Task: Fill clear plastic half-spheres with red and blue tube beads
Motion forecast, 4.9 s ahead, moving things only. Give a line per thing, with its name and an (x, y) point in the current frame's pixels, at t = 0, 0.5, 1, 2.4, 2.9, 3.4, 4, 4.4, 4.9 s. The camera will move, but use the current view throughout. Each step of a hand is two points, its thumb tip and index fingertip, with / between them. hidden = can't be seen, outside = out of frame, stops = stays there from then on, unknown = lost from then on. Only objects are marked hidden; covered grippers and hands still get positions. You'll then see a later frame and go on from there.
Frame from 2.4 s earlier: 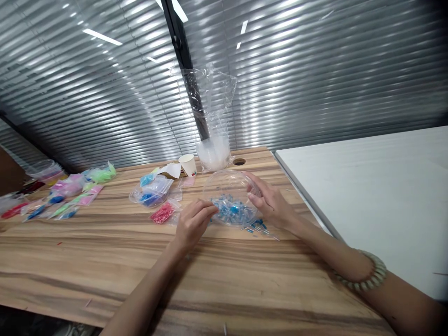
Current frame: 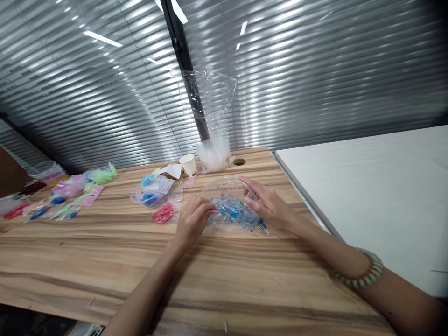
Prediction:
clear plastic half-sphere: (228, 203) (229, 204) (228, 205) (232, 194) stops
left hand: (214, 208)/(216, 211) (214, 209)/(215, 211) (216, 210)/(215, 210) (190, 226)/(191, 228) (190, 206)/(193, 210) (215, 211)/(219, 210) (205, 203)/(207, 203) (195, 221)/(198, 225) (191, 224)/(195, 226)
right hand: (245, 200)/(236, 179) (245, 202)/(236, 180) (245, 202)/(236, 180) (250, 191)/(244, 171) (249, 192)/(243, 172) (246, 197)/(239, 177) (247, 196)/(239, 176) (249, 192)/(243, 173) (249, 192)/(243, 173)

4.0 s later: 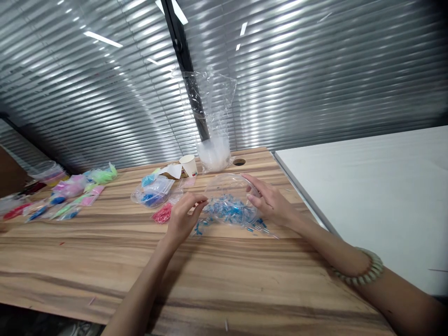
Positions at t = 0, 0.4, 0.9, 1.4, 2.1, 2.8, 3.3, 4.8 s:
left hand: (206, 202)/(207, 202) (195, 221)/(199, 224) (192, 224)/(196, 226) (193, 226)/(199, 227) (195, 227)/(198, 230) (199, 210)/(200, 214) (212, 209)/(213, 210) (199, 220)/(198, 222)

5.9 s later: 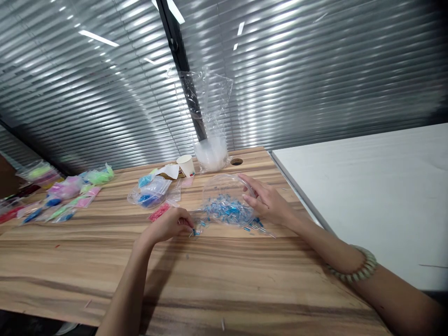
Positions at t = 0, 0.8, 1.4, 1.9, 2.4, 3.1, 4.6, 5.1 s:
left hand: (190, 229)/(194, 230) (189, 230)/(195, 231) (189, 228)/(194, 230) (192, 227)/(195, 229) (192, 227)/(195, 229) (191, 226)/(195, 229) (196, 220)/(200, 223) (196, 221)/(202, 224)

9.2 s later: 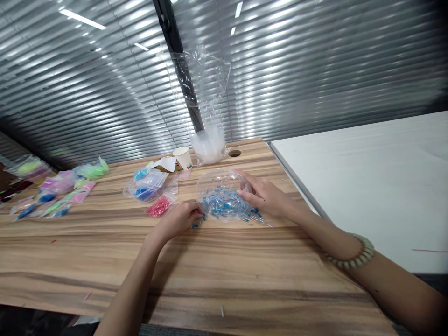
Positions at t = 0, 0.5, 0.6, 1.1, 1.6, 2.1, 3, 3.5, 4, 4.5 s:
left hand: (200, 214)/(203, 217) (199, 214)/(203, 218) (200, 214)/(202, 218) (200, 214)/(203, 218) (201, 214)/(204, 218) (201, 214)/(203, 218) (206, 209)/(207, 211) (210, 211)/(211, 212) (214, 212)/(215, 216) (215, 212)/(217, 216)
right hand: (237, 193)/(233, 171) (237, 193)/(232, 171) (237, 194)/(232, 171) (238, 193)/(232, 171) (237, 194)/(232, 172) (237, 194)/(231, 171) (240, 190)/(233, 169) (243, 188)/(233, 168) (245, 182)/(235, 164) (245, 182)/(233, 164)

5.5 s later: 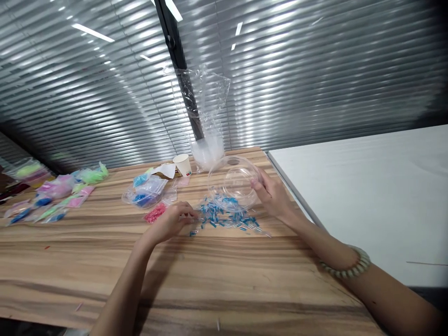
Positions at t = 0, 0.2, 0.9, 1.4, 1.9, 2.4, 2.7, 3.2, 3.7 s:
clear plastic half-sphere: (234, 183) (234, 183) (233, 183) (232, 185) (232, 185) (232, 186) (231, 186) (231, 187) (227, 196)
left hand: (194, 218)/(200, 220) (188, 228)/(193, 229) (189, 234)/(193, 234) (192, 232)/(196, 234) (189, 231)/(197, 234) (189, 230)/(197, 234) (191, 230)/(197, 234) (196, 215)/(198, 220) (202, 208)/(201, 209)
right hand: (252, 179)/(248, 167) (251, 179)/(247, 169) (250, 180)/(247, 170) (249, 181)/(246, 170) (248, 181)/(245, 170) (248, 181)/(245, 170) (248, 182)/(245, 171) (247, 183)/(244, 172) (243, 188)/(238, 174)

